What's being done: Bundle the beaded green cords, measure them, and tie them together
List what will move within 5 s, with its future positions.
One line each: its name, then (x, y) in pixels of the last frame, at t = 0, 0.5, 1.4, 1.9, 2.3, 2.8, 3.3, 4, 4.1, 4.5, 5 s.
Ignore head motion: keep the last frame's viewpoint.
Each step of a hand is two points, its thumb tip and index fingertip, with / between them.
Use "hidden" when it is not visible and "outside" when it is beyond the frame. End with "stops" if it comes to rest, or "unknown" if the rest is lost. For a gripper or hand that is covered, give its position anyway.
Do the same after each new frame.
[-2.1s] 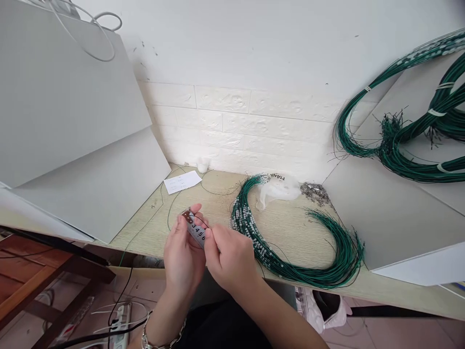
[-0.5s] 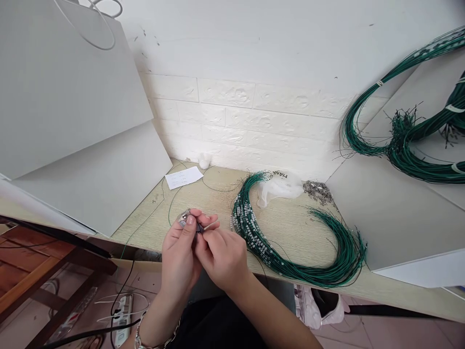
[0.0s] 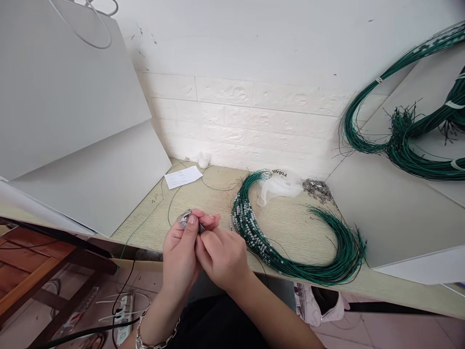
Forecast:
tape measure with green case: (198, 227) (204, 233) (216, 228) (222, 225) (216, 231) (220, 237) (230, 248) (222, 239) (226, 239) (223, 253) (218, 262)
single thin green cord: hidden hidden hidden hidden (232, 236) (223, 216) hidden hidden hidden (243, 253) (241, 226)
left hand: (198, 217)/(200, 217) (197, 204)/(199, 204) (192, 172)/(195, 171) (183, 153)/(189, 152) (188, 134)/(194, 136) (217, 157)/(220, 157) (235, 194)/(237, 192) (221, 161)/(226, 160) (230, 167)/(233, 164) (227, 187)/(230, 185) (210, 181)/(216, 179)
right hand: (199, 238)/(204, 249) (214, 252)/(212, 250) (259, 279)/(251, 276) (275, 296)/(267, 297) (261, 298)/(259, 303) (257, 312)/(253, 313) (247, 283)/(239, 279) (236, 303)/(234, 308) (240, 301)/(238, 307) (227, 313)/(227, 316) (261, 303)/(264, 316)

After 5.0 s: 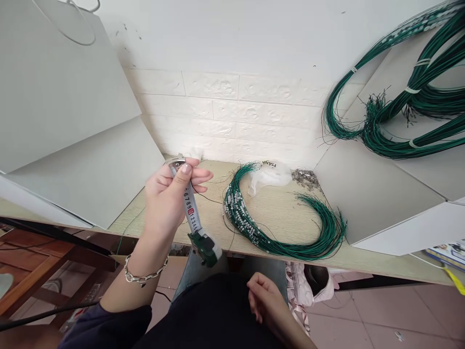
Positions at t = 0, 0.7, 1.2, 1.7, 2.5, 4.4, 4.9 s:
tape measure with green case: (199, 233) (203, 235) (192, 234) (199, 245) (205, 239) (195, 188) (191, 188)
single thin green cord: (220, 204) (234, 262) (210, 229) (227, 232) hidden hidden hidden
left hand: (190, 164)/(197, 164) (206, 193)/(210, 191) (189, 185)/(197, 184) (200, 198)/(208, 195) (191, 180)/(199, 179) unknown
right hand: (248, 279)/(252, 291) (205, 248)/(194, 229) unknown

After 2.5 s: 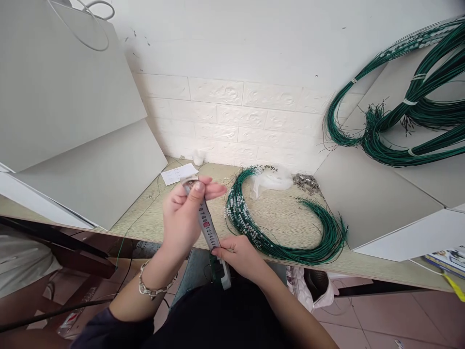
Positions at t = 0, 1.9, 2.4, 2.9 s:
tape measure with green case: (213, 240) (199, 190) (195, 190) (184, 207)
right hand: (214, 251)/(229, 261) (278, 337)/outside (274, 331)/(284, 345) (276, 333)/(282, 339)

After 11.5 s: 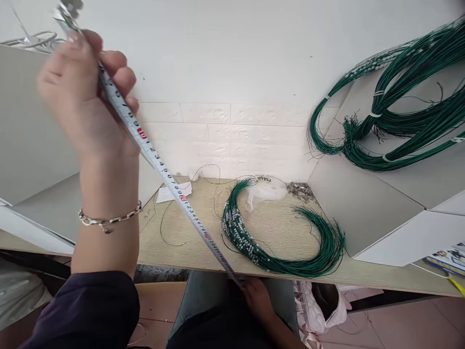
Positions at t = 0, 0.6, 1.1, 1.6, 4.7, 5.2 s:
tape measure with green case: (171, 186) (207, 213) (239, 205) (246, 207) (192, 173) (172, 185)
single thin green cord: hidden (210, 166) (225, 171) (233, 179) hidden hidden
right hand: (245, 286)/(241, 287) (241, 287)/(237, 290) (224, 305)/(231, 311) (186, 258)/(206, 216) (264, 296)/(263, 305) (239, 284)/(231, 279)

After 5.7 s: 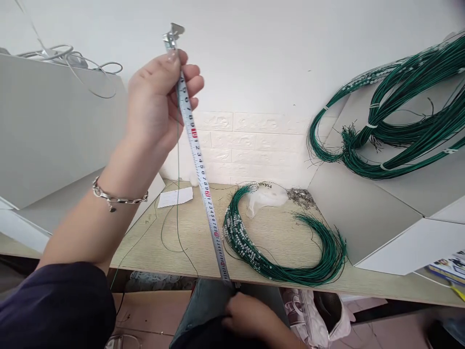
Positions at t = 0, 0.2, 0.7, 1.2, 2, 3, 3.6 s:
tape measure with green case: (206, 189) (214, 182) (198, 190) (178, 187) (175, 193) (216, 223) (219, 235)
single thin green cord: (178, 199) (189, 192) (277, 119) hidden hidden hidden hidden
single thin green cord: (163, 223) (163, 223) (163, 223) (163, 223) (154, 195) (217, 175) (219, 200)
left hand: (175, 52)/(183, 58) (196, 50)/(205, 61) (167, 88)/(169, 88) (140, 93)/(146, 92) (143, 111)/(149, 112) (216, 163)/(219, 165) (216, 178)/(222, 180)
right hand: (220, 311)/(217, 306) (182, 246)/(195, 208) (298, 158)/(291, 169) (193, 179)/(198, 186) (182, 158)/(181, 161) (214, 173)/(216, 183) (218, 202)/(222, 207)

